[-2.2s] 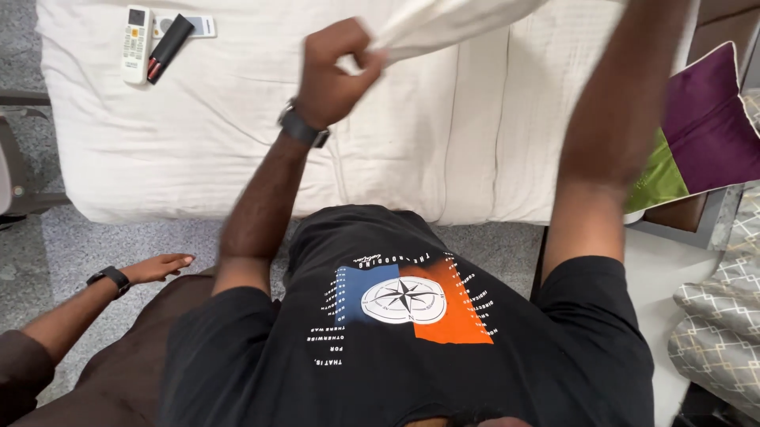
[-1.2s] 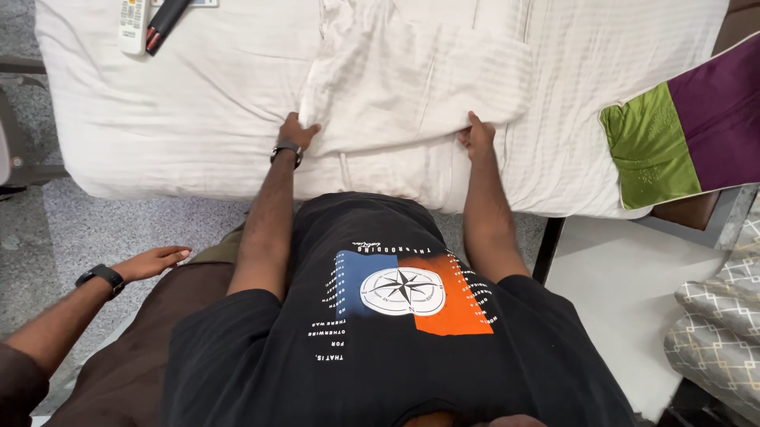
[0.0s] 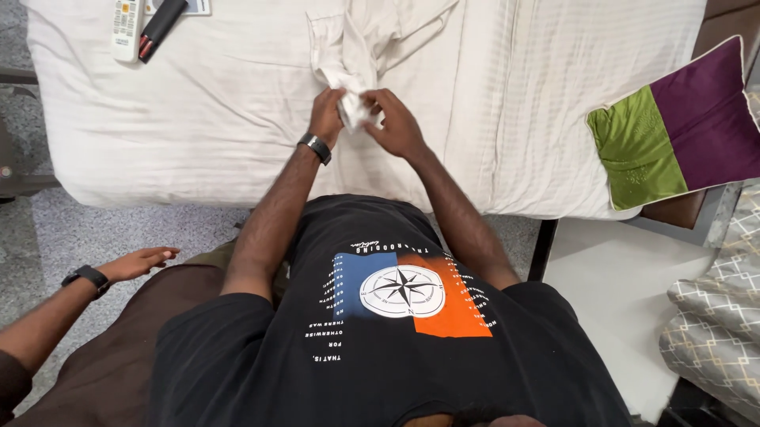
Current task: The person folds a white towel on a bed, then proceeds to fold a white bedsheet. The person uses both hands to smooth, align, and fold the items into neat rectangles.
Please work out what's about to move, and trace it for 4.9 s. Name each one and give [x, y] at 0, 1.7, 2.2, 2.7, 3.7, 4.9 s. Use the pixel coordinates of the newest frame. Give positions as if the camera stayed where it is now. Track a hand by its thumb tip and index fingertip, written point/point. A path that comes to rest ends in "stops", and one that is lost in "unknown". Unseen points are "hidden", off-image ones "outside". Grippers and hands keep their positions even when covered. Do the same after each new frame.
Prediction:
white towel: [368, 45] outside [348, 63] [353, 68] [360, 25] [352, 54]
left hand: [341, 89]/[349, 85] outside [271, 142]/[273, 134] [273, 152]/[274, 146] outside [279, 96]/[266, 109]
right hand: [366, 118]/[366, 101] [541, 19]/[530, 13] [421, 140]/[411, 138] [418, 153]/[415, 153] outside [435, 101]/[435, 111]

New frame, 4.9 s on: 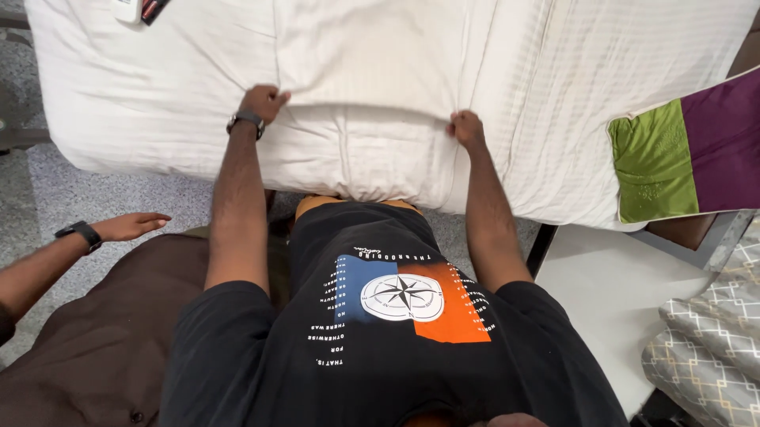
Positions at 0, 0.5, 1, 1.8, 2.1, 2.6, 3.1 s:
white towel: [370, 53] [364, 96] [389, 69] [383, 67] [394, 67] [402, 62] [393, 80]
left hand: [290, 94]/[275, 105] [290, 121]/[284, 125] [356, 116]/[356, 82] [355, 100]/[351, 97] [356, 108]/[367, 107] [367, 95]/[358, 101] [330, 87]/[330, 73]
right hand: [453, 110]/[452, 120] [443, 152]/[451, 158] [364, 97]/[369, 89] [385, 73]/[403, 46] [387, 60]/[386, 44] [367, 64]/[378, 52] [431, 40]/[426, 59]

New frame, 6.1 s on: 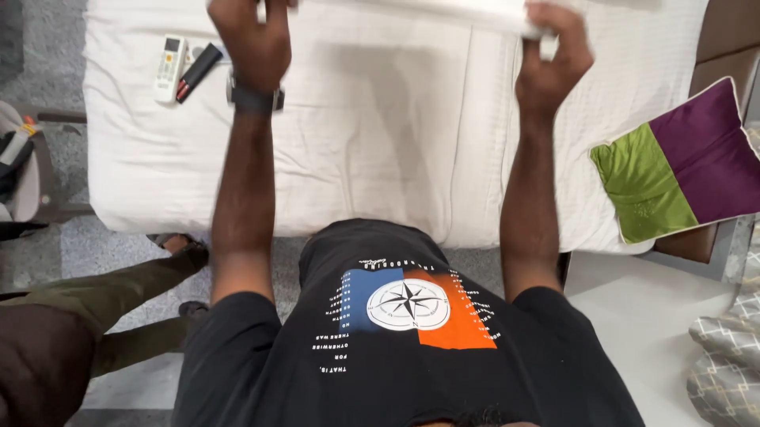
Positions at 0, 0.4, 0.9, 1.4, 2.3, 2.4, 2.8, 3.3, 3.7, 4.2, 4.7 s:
white towel: [416, 9] [381, 95] [382, 143] [393, 105] [389, 119] [391, 120] [413, 100] [389, 107] [389, 90] [383, 143] [384, 112]
left hand: outside/[288, 4] [307, 150]/[319, 148] [319, 192]/[328, 191] [335, 84]/[325, 69] [342, 154]/[337, 151] [346, 149]/[344, 146] [378, 145]/[391, 139] [361, 82]/[365, 73] [347, 126]/[357, 120] [348, 189]/[350, 184] [349, 112]/[334, 101]
right hand: [524, 21]/[533, 22] [422, 174]/[423, 163] [416, 213]/[416, 206] [479, 92]/[504, 85] [434, 163]/[448, 152] [427, 157]/[441, 139] [403, 122]/[390, 102] [411, 98]/[425, 82] [430, 126]/[426, 121] [407, 196]/[406, 186] [419, 116]/[433, 106]

